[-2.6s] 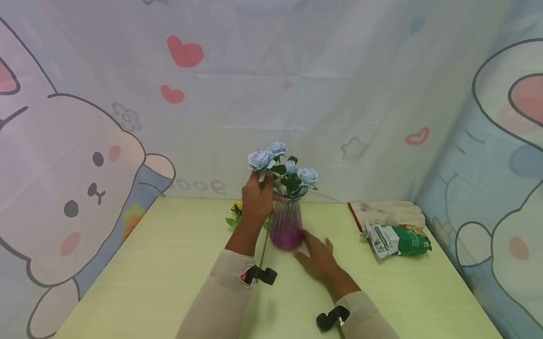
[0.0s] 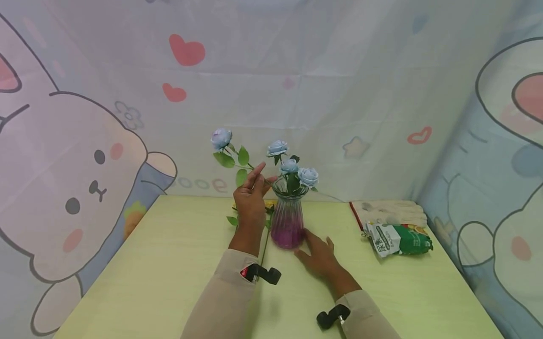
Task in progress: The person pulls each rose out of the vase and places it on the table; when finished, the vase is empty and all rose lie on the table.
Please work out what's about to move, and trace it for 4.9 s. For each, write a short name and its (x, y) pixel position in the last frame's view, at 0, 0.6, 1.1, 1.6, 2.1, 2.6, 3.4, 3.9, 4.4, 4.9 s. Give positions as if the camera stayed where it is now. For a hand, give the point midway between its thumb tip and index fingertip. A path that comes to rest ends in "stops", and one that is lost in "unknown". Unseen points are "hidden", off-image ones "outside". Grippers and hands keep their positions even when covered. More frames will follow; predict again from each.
light blue rose: (236, 157) (226, 155) (202, 161) (206, 172) (212, 199) (213, 212) (219, 222) (220, 222) (221, 215) (221, 215)
left hand: (263, 170) (255, 167) (232, 168) (227, 186) (222, 210) (219, 222) (223, 230) (225, 229) (229, 220) (241, 206)

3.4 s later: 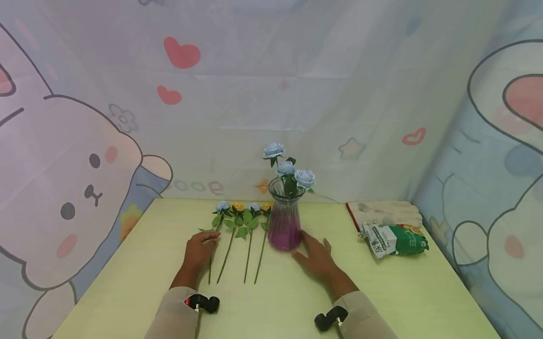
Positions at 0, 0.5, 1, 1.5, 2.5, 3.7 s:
left hand: (220, 232) (222, 231) (226, 222) (238, 208) (269, 177) (271, 163)

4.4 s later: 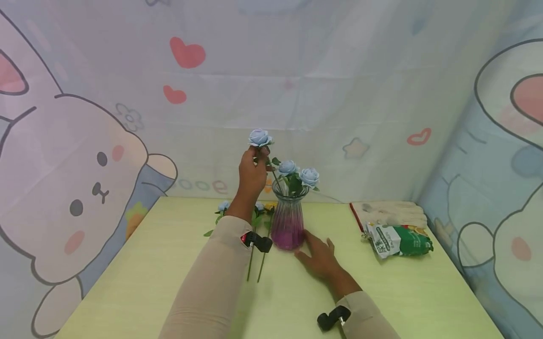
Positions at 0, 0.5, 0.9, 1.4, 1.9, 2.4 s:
light blue rose: (263, 147) (261, 151) (258, 159) (257, 157) (252, 155) hidden
left hand: (266, 153) (267, 158) (270, 171) (265, 168) (258, 166) unknown

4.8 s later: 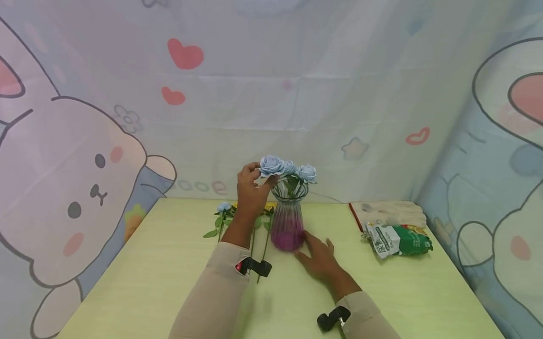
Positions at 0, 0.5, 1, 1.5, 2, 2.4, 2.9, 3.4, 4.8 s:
light blue rose: (273, 169) (249, 160) (250, 160) (243, 160) (244, 159) (241, 159) (218, 155) (201, 158) (203, 208)
left hand: (274, 173) (258, 161) (254, 167) (252, 176) (262, 170) (262, 170) (244, 162) (228, 165) (211, 219)

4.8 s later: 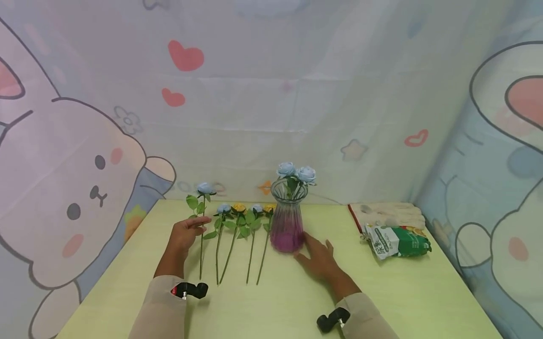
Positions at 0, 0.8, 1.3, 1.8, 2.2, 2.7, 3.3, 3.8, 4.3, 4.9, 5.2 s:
light blue rose: (204, 209) (210, 218) (209, 223) stops
left hand: (211, 220) (216, 227) (216, 229) (215, 231) (215, 223) (226, 214) (246, 199) (267, 184) (281, 182) (279, 174) (279, 173)

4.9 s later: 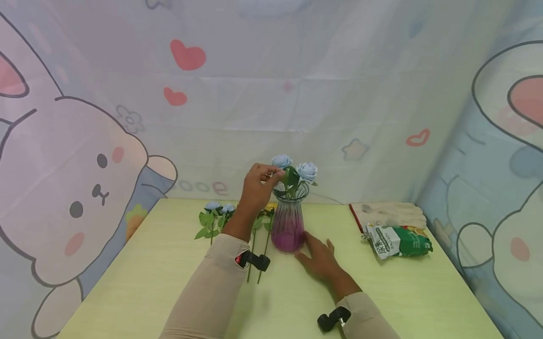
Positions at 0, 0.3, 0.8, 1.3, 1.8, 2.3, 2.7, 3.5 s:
light blue rose: (307, 173) (306, 177) (307, 178) (307, 178) (305, 177) (291, 157) (269, 153) hidden
left hand: (281, 173) (280, 172) (280, 179) (294, 185) (297, 186) (288, 168) (272, 158) unknown

